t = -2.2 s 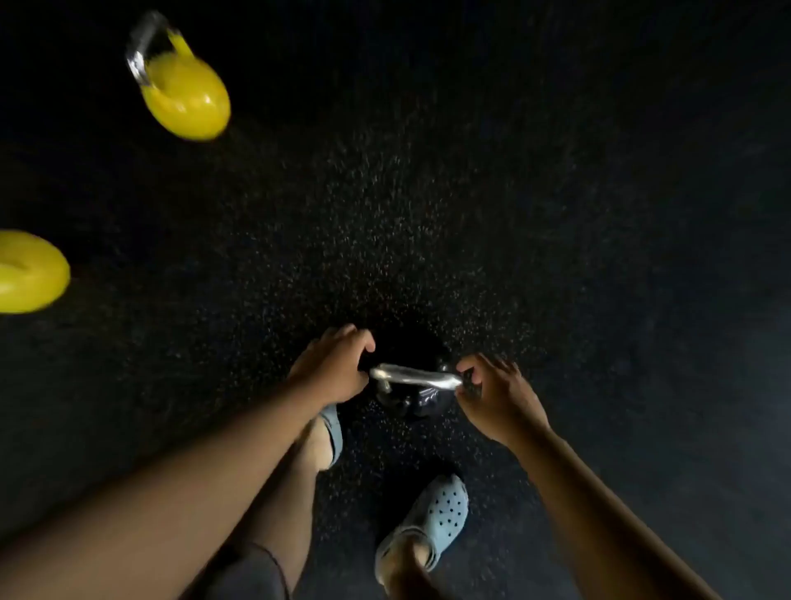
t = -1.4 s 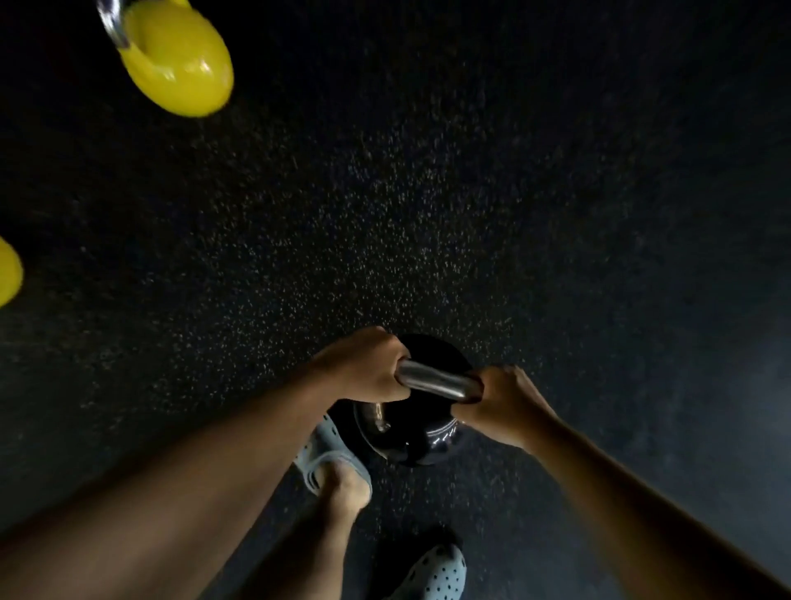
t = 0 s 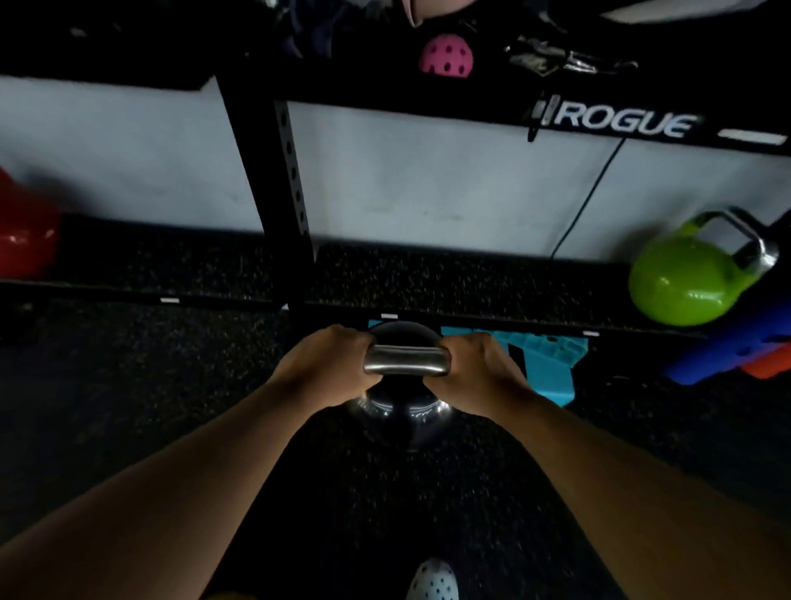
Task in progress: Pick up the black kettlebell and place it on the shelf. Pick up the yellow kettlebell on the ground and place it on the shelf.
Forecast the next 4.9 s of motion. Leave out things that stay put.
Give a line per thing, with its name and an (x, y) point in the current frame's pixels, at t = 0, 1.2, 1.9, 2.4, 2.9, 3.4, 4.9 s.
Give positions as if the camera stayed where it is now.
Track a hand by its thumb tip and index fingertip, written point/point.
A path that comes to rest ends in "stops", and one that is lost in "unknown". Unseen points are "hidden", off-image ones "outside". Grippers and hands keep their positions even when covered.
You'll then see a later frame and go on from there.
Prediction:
black kettlebell with steel handle: (404, 390) (395, 247) (394, 241) stops
yellow kettlebell with steel handle: outside outside outside outside outside outside (126, 244)
left hand: (377, 368)/(370, 367) (380, 208)/(377, 199) (325, 239)/(318, 213) (134, 551)/(127, 528) outside outside (104, 225)/(101, 223)
right hand: (430, 377)/(443, 379) (415, 206)/(420, 202) (359, 212)/(352, 188) (178, 477)/(167, 461) outside outside (142, 223)/(159, 221)

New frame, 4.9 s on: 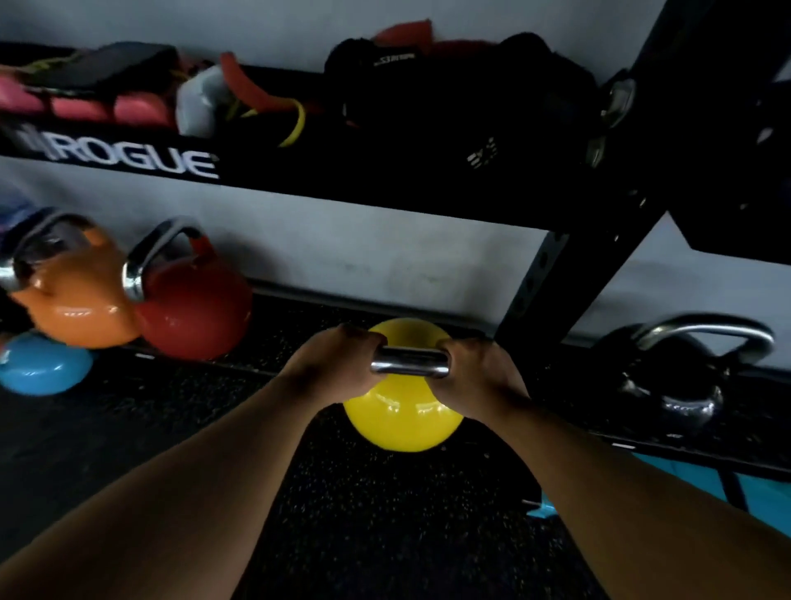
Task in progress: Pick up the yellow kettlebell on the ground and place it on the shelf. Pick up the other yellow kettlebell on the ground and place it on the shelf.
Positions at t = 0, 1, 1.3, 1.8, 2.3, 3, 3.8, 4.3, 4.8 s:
yellow kettlebell with steel handle: (404, 387) (421, 338) (418, 338) (424, 331) stops
yellow kettlebell with steel handle: outside outside outside outside outside outside outside (138, 568) (281, 373)
left hand: (384, 364)/(374, 357) (410, 289)/(411, 275) (401, 307)/(397, 266) (125, 458)/(130, 422) outside outside outside outside (225, 359)/(220, 348)
right hand: (431, 366)/(436, 356) (456, 299)/(463, 276) (441, 300)/(440, 261) (189, 394)/(180, 374) outside outside outside (88, 590)/(110, 560) (269, 355)/(281, 342)

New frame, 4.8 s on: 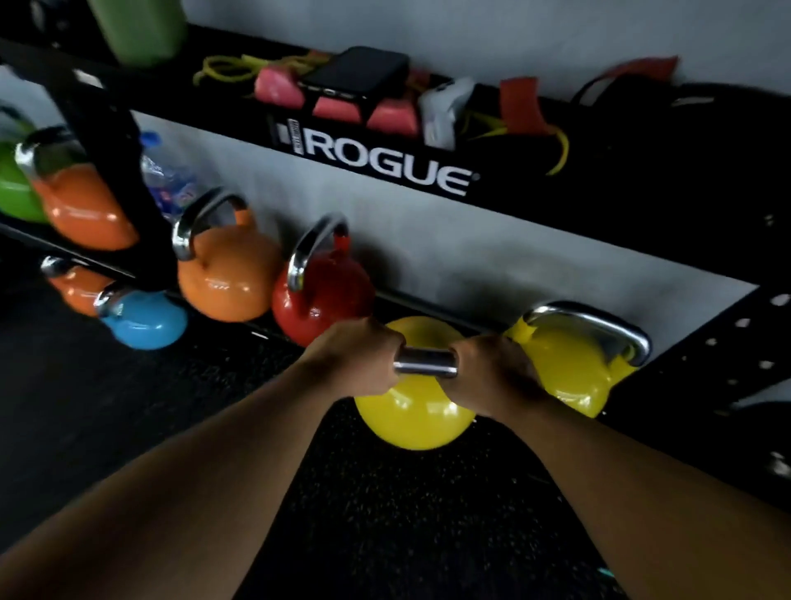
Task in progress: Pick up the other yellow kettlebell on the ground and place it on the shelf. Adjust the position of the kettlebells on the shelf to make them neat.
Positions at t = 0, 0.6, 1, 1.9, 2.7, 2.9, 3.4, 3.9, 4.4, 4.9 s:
black kettlebell with steel handle: (769, 445) (769, 445) (769, 445) (769, 445) (769, 445) outside outside outside (784, 464) (777, 456)
yellow kettlebell with steel handle: (415, 384) (436, 349) (437, 347) (421, 344) stops
left hand: (395, 367)/(387, 353) (426, 296)/(426, 288) (438, 286)/(441, 279) (500, 325)/(528, 295) outside outside outside outside outside outside
right hand: (444, 371)/(449, 359) (471, 310)/(471, 299) (473, 299)/(483, 281) (569, 339)/(575, 311) outside outside outside outside outside outside

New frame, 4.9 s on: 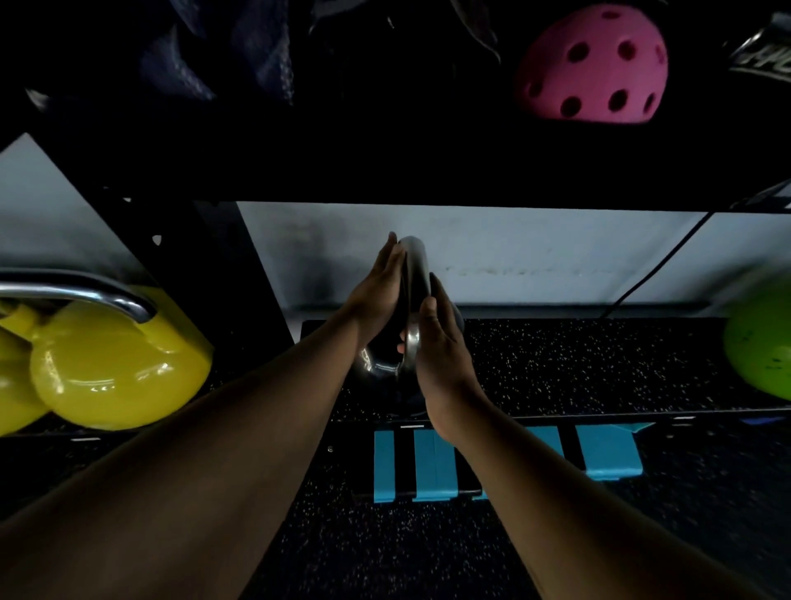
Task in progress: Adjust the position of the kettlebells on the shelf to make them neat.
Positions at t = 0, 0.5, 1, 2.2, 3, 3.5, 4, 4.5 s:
black kettlebell with steel handle: (398, 349) (397, 350) (397, 351) (420, 341) stops
left hand: (397, 248)/(394, 236) (395, 249)/(393, 233) (396, 249)/(396, 235) outside (32, 283)/(16, 236) (33, 272)/(67, 253) (54, 260)/(82, 242) (59, 260)/(92, 241)
right hand: (431, 297)/(431, 270) (429, 297)/(429, 272) (429, 299)/(431, 273) (34, 318)/(56, 309) (21, 293)/(79, 306) (70, 305)/(95, 301) (45, 305)/(71, 295) (22, 305)/(64, 277)

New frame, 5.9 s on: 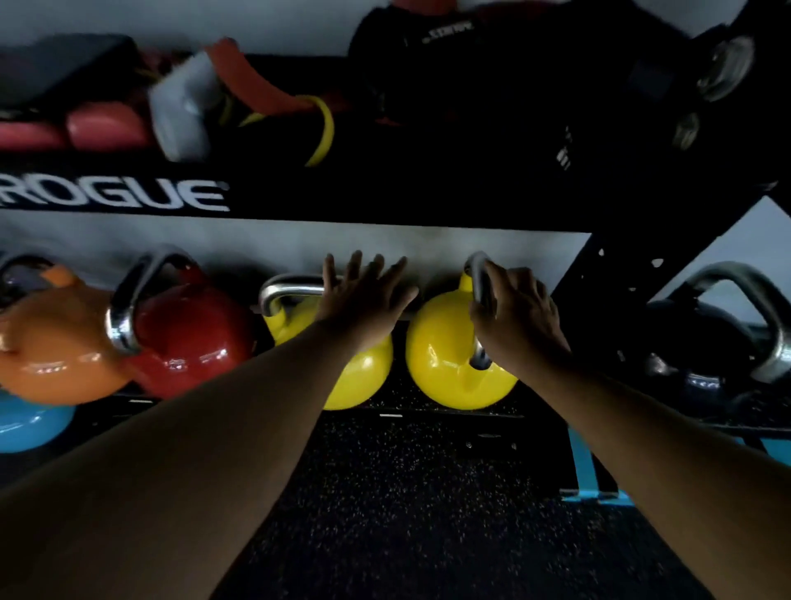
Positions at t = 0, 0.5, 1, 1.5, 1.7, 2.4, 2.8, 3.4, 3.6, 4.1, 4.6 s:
yellow kettlebell with steel handle: (340, 353) (319, 349) (312, 350) (309, 344) stops
left hand: (406, 288)/(400, 251) (296, 280)/(257, 274) (302, 273)/(286, 270) (300, 263)/(305, 258) (300, 260)/(310, 260) (309, 251)/(327, 252) (308, 251)/(323, 250) (307, 252)/(319, 246) (307, 251)/(321, 247) (307, 252)/(321, 249) (304, 256)/(311, 250)
right hand: (472, 299)/(482, 259) (328, 288)/(350, 264) (322, 300)/(348, 304) (309, 307)/(321, 284) (305, 305)/(319, 279) (302, 297)/(312, 275) (313, 296)/(323, 276) (306, 297)/(318, 272) (304, 295)/(317, 272) (306, 296)/(319, 272) (308, 296)/(317, 284)

